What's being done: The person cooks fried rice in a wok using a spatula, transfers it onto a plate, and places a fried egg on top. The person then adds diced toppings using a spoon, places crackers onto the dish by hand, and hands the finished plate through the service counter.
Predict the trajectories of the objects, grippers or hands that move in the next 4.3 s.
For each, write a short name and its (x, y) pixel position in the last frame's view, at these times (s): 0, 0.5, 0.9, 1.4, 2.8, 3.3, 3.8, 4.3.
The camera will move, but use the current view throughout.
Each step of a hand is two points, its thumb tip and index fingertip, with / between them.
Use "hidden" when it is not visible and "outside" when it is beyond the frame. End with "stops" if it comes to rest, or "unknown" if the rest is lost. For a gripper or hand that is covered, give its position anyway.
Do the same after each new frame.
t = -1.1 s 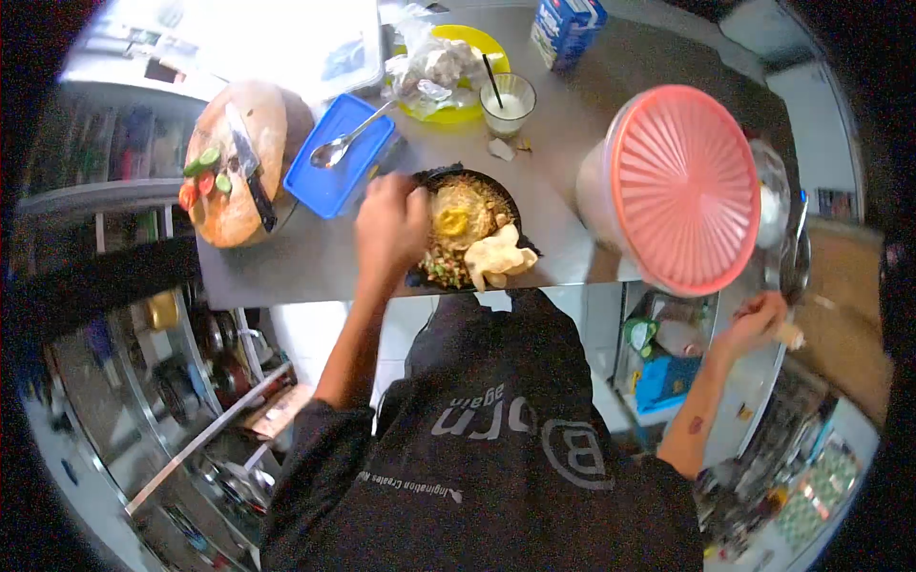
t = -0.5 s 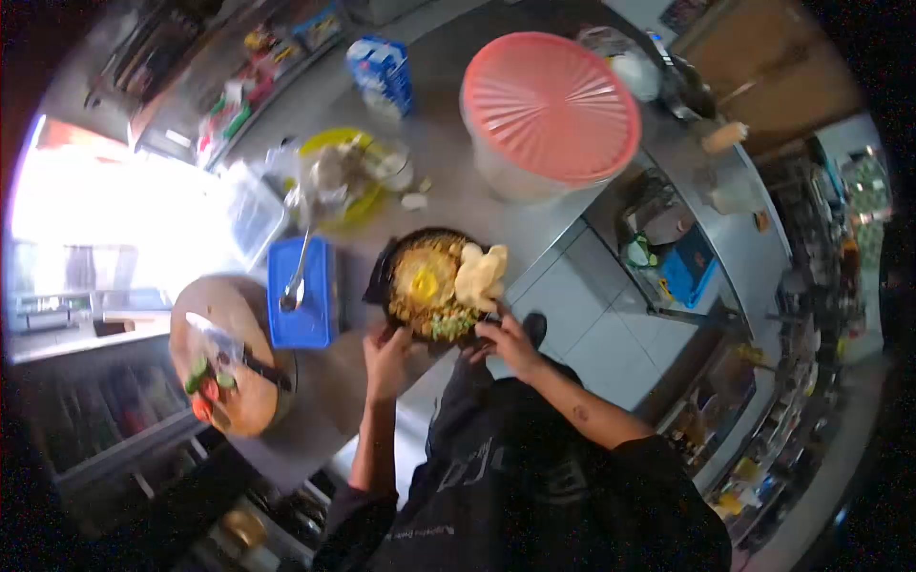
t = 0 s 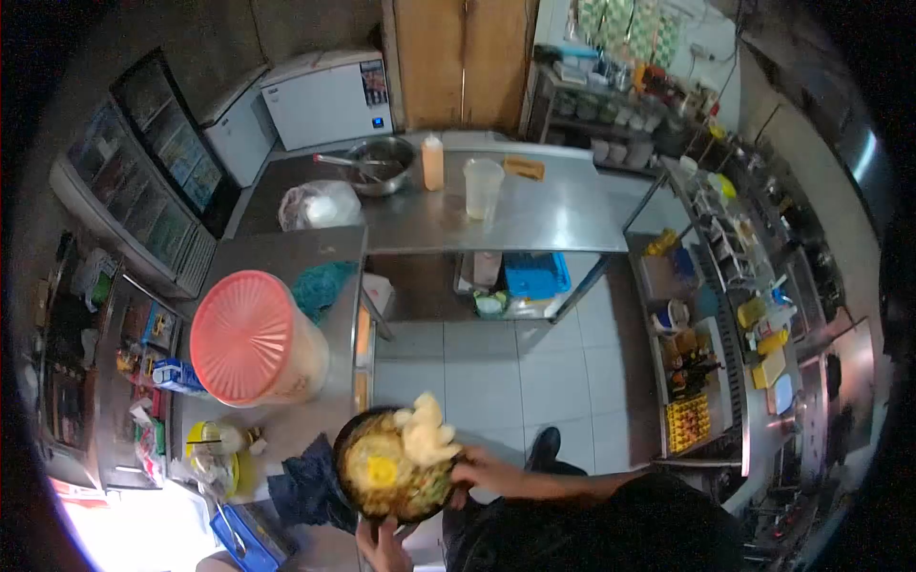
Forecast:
black plate of fried rice with egg and crackers: (396, 465) (679, 282) (705, 204) (681, 138) (627, 30) (602, 18) (595, 23) (590, 24)
green and white checkered curtain panel: (601, 20) hidden hidden hidden (590, 1) outside outside outside
left hand: (382, 519)/(369, 502) (636, 297)/(632, 298) (664, 210)/(663, 219) (650, 144)/(651, 154) (616, 10)/(615, 15) outside outside outside
right hand: (450, 473)/(435, 454) (705, 314)/(687, 298) (725, 213)/(722, 205) (701, 149)/(699, 146) (639, 43)/(636, 43) (611, 28)/(609, 29) (602, 29)/(601, 32) (596, 30)/(595, 33)

